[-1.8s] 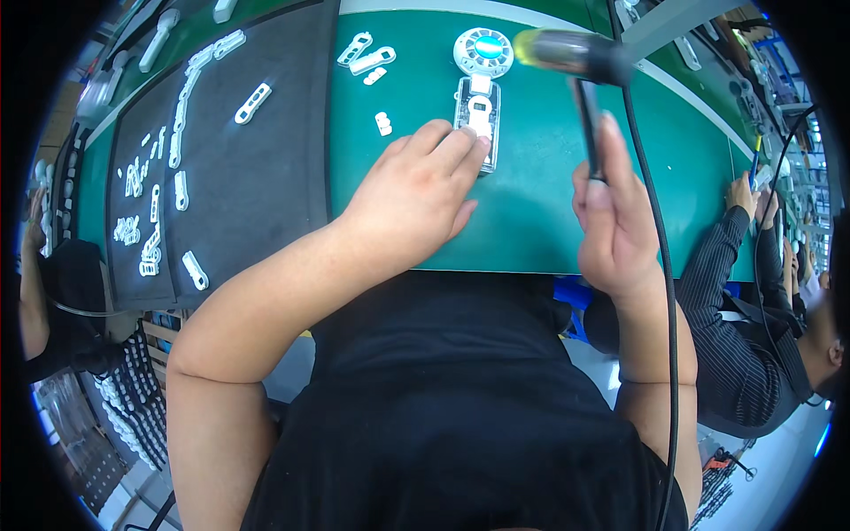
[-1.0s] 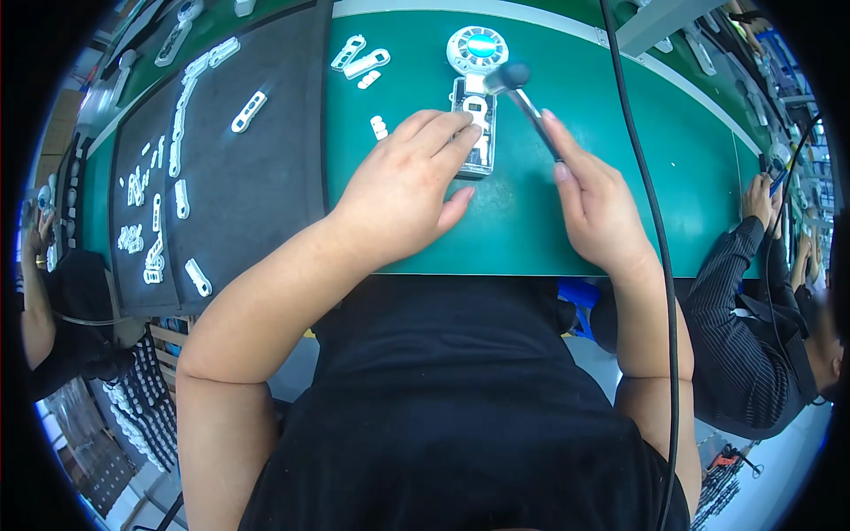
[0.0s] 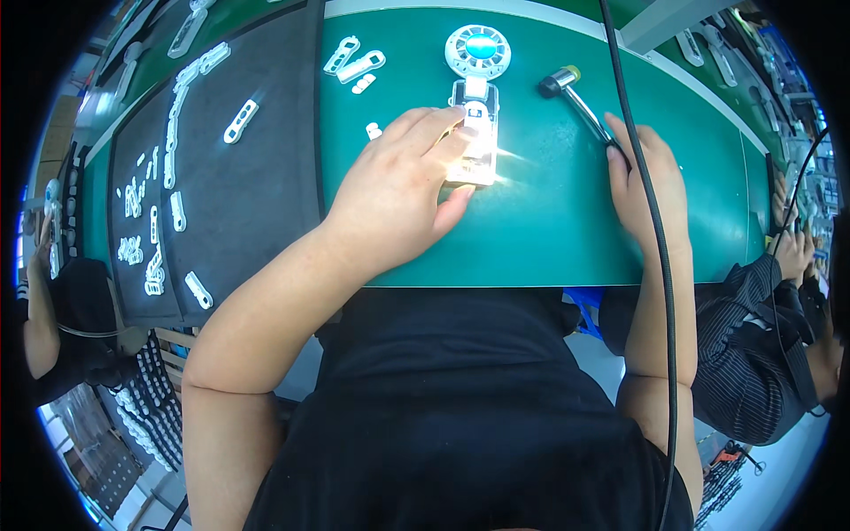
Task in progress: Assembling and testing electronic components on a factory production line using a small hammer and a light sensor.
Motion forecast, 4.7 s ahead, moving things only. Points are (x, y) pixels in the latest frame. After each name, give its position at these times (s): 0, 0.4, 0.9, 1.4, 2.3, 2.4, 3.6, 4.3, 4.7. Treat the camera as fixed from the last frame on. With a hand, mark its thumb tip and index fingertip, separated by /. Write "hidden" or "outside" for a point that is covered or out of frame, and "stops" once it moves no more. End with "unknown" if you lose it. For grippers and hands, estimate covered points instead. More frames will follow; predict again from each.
handheld fan with clear body: (474, 102) (474, 102) (474, 102) (474, 102) (479, 50) (469, 39) hidden hidden hidden
handheld fan with clear body: hidden hidden hidden hidden hidden hidden (451, 114) (463, 101) (458, 101)
white plastic plate with three holes: (240, 121) (240, 121) (240, 121) (240, 121) (240, 121) (240, 121) (240, 121) (245, 121) (398, 101)
left hand: (460, 188)/(475, 130) (458, 189)/(466, 142) (459, 197)/(467, 139) (457, 187)/(460, 107) (466, 101)/(456, 81) (463, 74)/(456, 68) (443, 231)/(459, 161) (254, 122)/(245, 114) (243, 55)/(217, 41)
right hand: (612, 148)/(606, 112) (514, 79)/(506, 47) (505, 125)/(467, 103) (501, 78)/(494, 31) (502, 73)/(531, 15) (512, 68)/(543, 13) (468, 128)/(467, 53) (481, 103)/(487, 43) (481, 117)/(478, 58)

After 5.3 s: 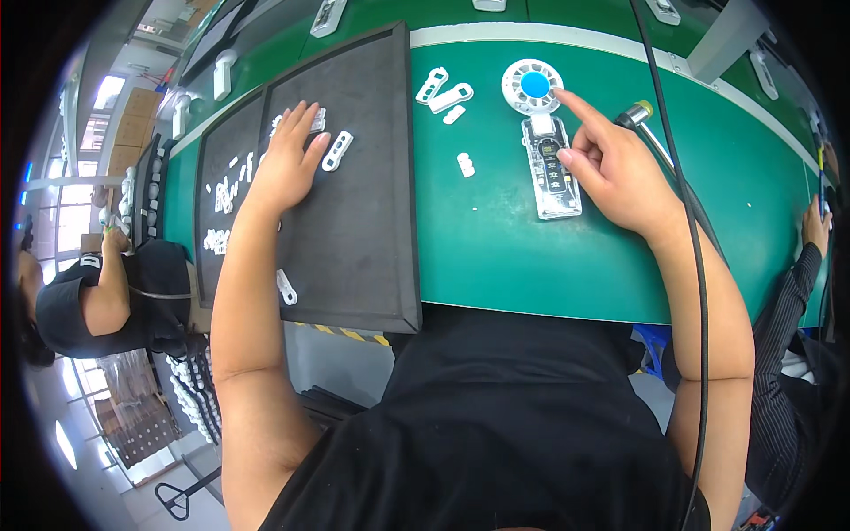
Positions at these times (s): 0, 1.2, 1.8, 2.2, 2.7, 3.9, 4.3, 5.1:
white cover plate with square window: hidden hidden (305, 155) (455, 141) (548, 169) (578, 158) (574, 155) (539, 157)
left hand: (327, 138)/(314, 108) (334, 140)/(320, 136) (318, 159)/(301, 169) (445, 122)/(454, 101) (542, 155)/(539, 127) (544, 204)/(543, 138) (541, 202)/(540, 139) (547, 205)/(531, 108)
right hand: (562, 157)/(554, 98) (556, 217)/(538, 115) (556, 215)/(536, 114) (555, 201)/(551, 144) (559, 202)/(559, 160) (587, 180)/(584, 146) (585, 175)/(582, 142) (549, 184)/(549, 151)

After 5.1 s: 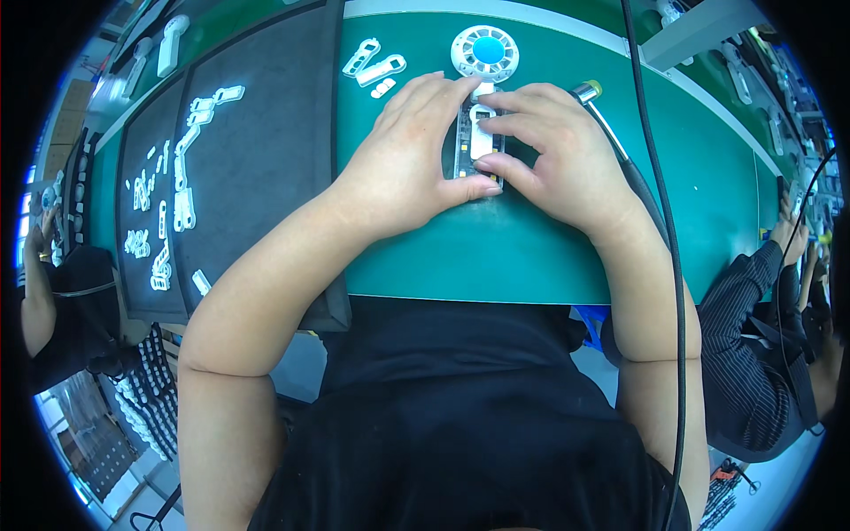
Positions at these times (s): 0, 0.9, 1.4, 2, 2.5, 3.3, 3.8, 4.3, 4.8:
small mallet with black grip: (619, 149) (573, 154) (537, 160) (569, 135) (586, 129) (558, 188) (579, 174) hidden hidden
left hand: (485, 184)/(473, 81) (473, 229)/(485, 160) (474, 222)/(492, 162) (470, 223)/(494, 166) (468, 218)/(489, 163) (477, 178)/(479, 97) (476, 181)/(484, 121) (483, 182)/(481, 128) (479, 184)/(485, 134)
right hand: (488, 162)/(490, 127) (553, 150)/(551, 104) (560, 177)/(541, 128) (586, 168)/(564, 106) (561, 168)/(537, 112) (553, 208)/(532, 152) (587, 193)/(571, 150) (555, 135)/(550, 97) (470, 83)/(475, 23)

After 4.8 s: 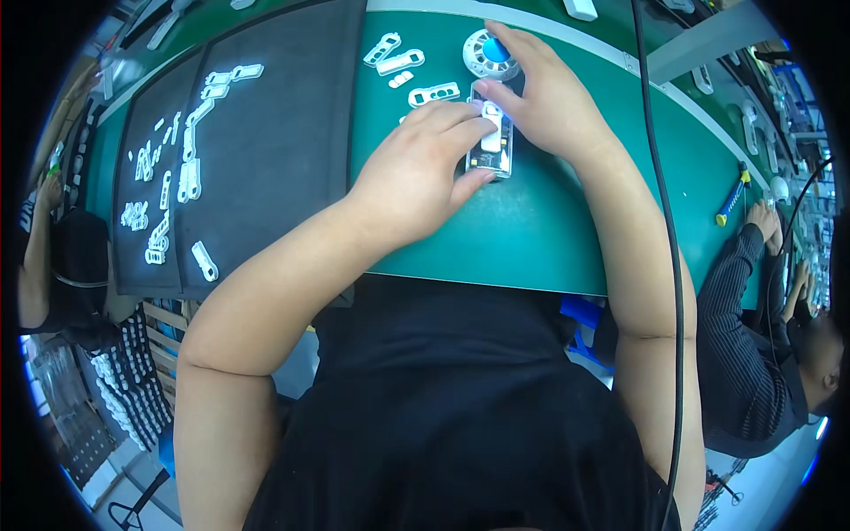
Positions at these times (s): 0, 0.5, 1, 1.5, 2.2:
handheld fan with clear body: (491, 101) (512, 62) outside outside outside
white cover plate with square window: (491, 126) (505, 104) outside outside outside
left hand: (482, 171)/(490, 126) (485, 161)/(465, 63) outside (430, 69)/(427, 31) (416, 129)/(412, 63)
right hand: (479, 80)/(488, 28) (492, 46)/outside unknown

